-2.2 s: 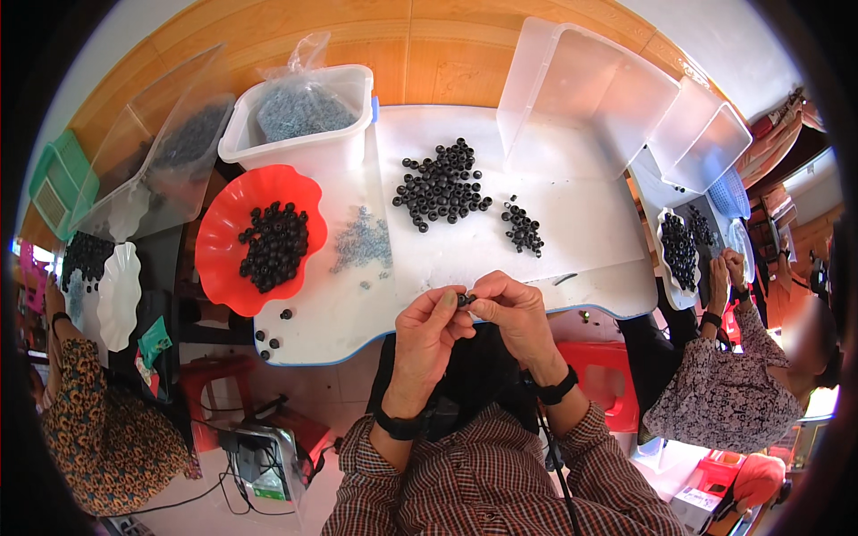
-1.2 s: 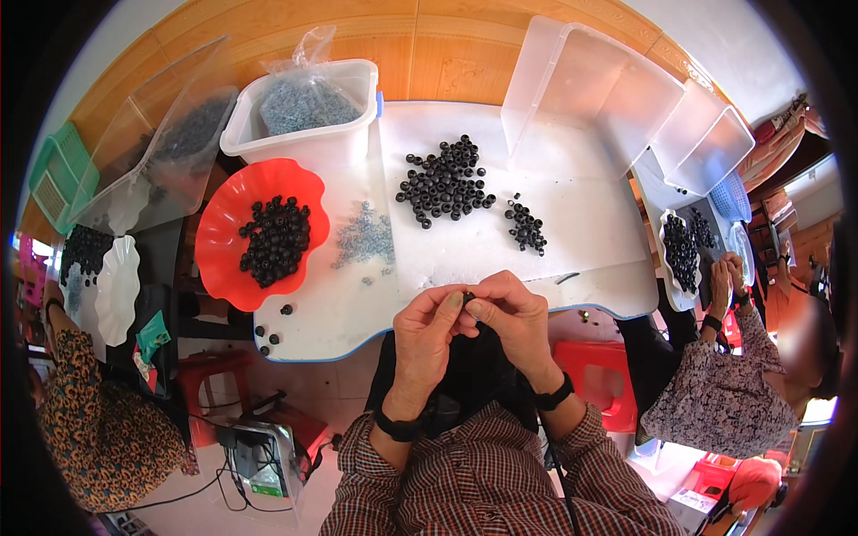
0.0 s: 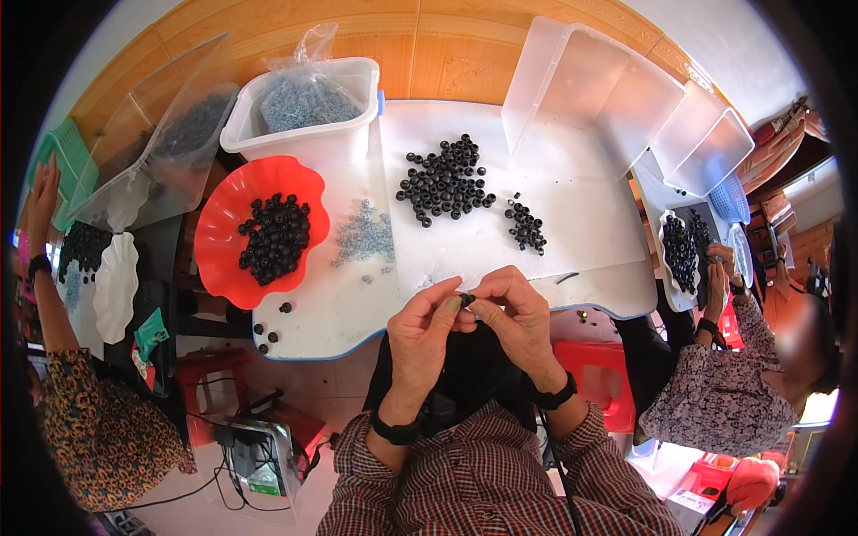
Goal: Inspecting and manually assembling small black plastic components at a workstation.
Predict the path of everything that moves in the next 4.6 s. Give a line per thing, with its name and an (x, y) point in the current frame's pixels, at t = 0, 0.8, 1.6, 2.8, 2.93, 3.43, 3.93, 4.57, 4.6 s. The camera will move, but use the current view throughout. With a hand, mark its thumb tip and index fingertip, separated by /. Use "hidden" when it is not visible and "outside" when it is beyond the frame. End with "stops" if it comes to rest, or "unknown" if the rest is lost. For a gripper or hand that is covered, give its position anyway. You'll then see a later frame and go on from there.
round black plastic shell: (465, 300) (466, 306) (459, 314) (289, 236) hidden hidden hidden hidden hidden
left hand: (452, 300)/(458, 281) (455, 305)/(463, 293) (443, 308)/(460, 298) (292, 240)/(284, 231) (297, 244)/(289, 233) (379, 275)/(378, 266) (383, 265)/(378, 254) stops
right hand: (476, 304)/(478, 294) (474, 310)/(477, 301) (476, 324)/(476, 310) (454, 333)/(451, 326) (452, 333)/(450, 327) (445, 342)/(442, 334) stops

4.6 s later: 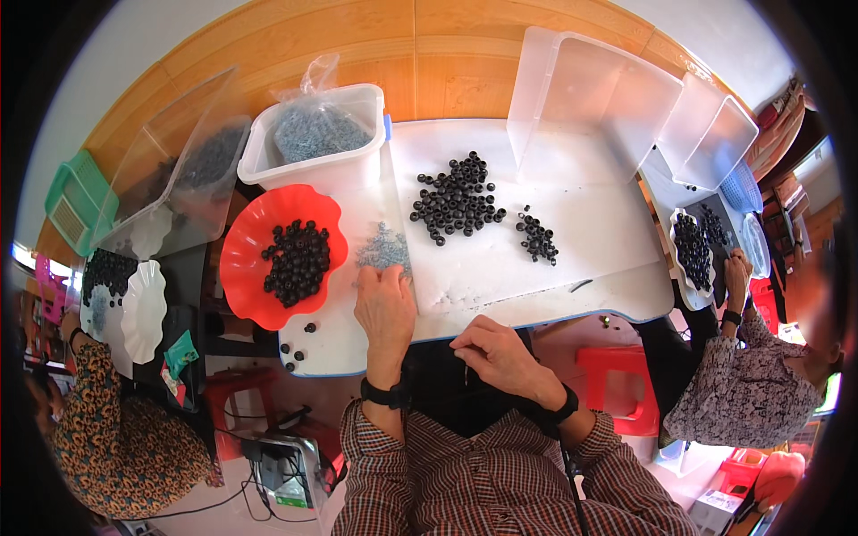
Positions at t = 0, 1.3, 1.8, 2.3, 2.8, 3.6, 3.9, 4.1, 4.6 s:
left hand: (403, 282)/(397, 269) (473, 276)/(478, 263) (482, 222)/(475, 224) (477, 238)/(477, 232) (480, 267)/(481, 267) (475, 306)/(479, 303) stops
right hand: (462, 352)/(458, 346) (498, 290)/(494, 291) (497, 288)/(499, 283) (497, 279)/(498, 275) (495, 282)/(499, 266) (484, 317)/(490, 311) stops

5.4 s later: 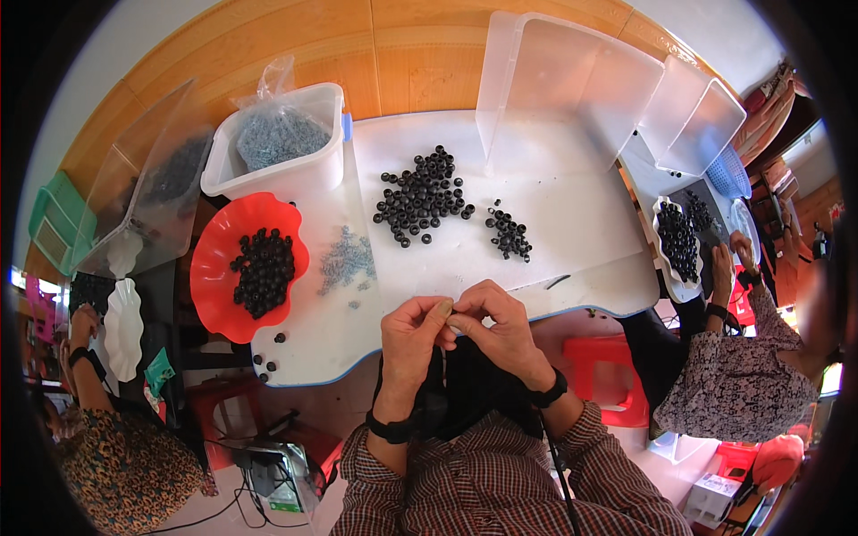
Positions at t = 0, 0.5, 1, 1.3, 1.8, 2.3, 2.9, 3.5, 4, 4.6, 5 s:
round black plastic shell: hidden hidden (456, 321) (458, 317) (460, 317) (447, 309) (432, 299) (436, 307) (439, 308) (446, 314) (448, 320)
small black plastic insert: hidden hidden hidden hidden hidden hidden (467, 285) (472, 274) (476, 265) stops
left hand: (444, 304)/(449, 301) (447, 306)/(449, 304) (452, 310)/(453, 312) (450, 310)/(457, 309) (454, 313)/(459, 308) (444, 300)/(451, 298) (423, 294)/(427, 287) (426, 302)/(436, 297) (427, 304)/(439, 297) (436, 309)/(446, 301) (441, 316)/(451, 308)
right hand: (456, 319)/(462, 309) (453, 319)/(459, 314) (460, 327)/(472, 319) (464, 326)/(474, 316) (465, 325)/(475, 317) (460, 311)/(462, 300) (473, 294)/(476, 286) (469, 279)/(467, 267) (462, 302)/(463, 298) (458, 312)/(462, 306) (457, 321)/(460, 317)

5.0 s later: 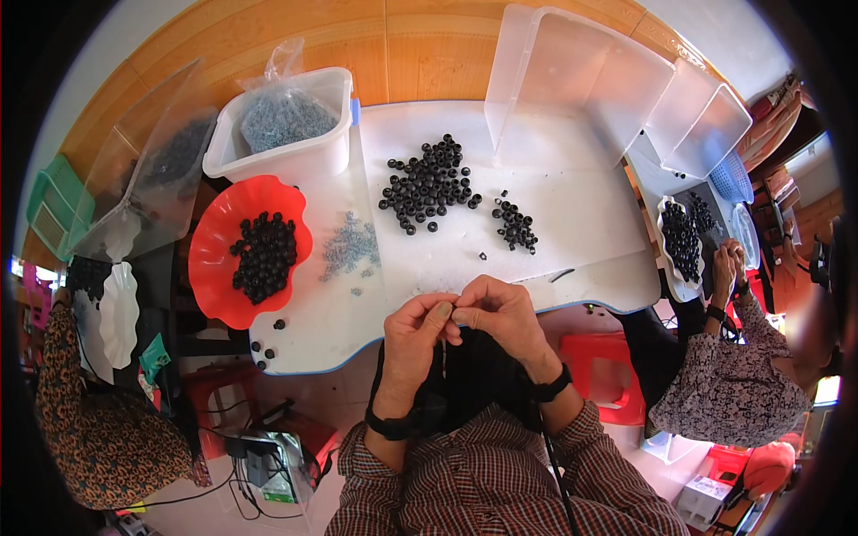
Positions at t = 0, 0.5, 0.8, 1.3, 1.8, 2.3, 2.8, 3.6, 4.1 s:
small black plastic insert: (483, 255) (483, 255) (483, 255) (481, 258) (472, 293) (462, 302) (461, 306) hidden hidden
left hand: (445, 305)/(455, 297) (444, 307)/(455, 299) (440, 303)/(452, 296) (438, 301)/(453, 296) (440, 298)/(456, 291) (442, 301)/(457, 294) (444, 302)/(454, 291) (449, 314)/(451, 304) (431, 318)/(448, 306)
right hand: (461, 311)/(465, 307) (461, 307)/(463, 306) (493, 265)/(493, 256) (487, 263)/(487, 255) (479, 297)/(473, 287) (467, 309)/(463, 294) (467, 311)/(464, 297) (457, 325)/(459, 315) (471, 326)/(465, 314)

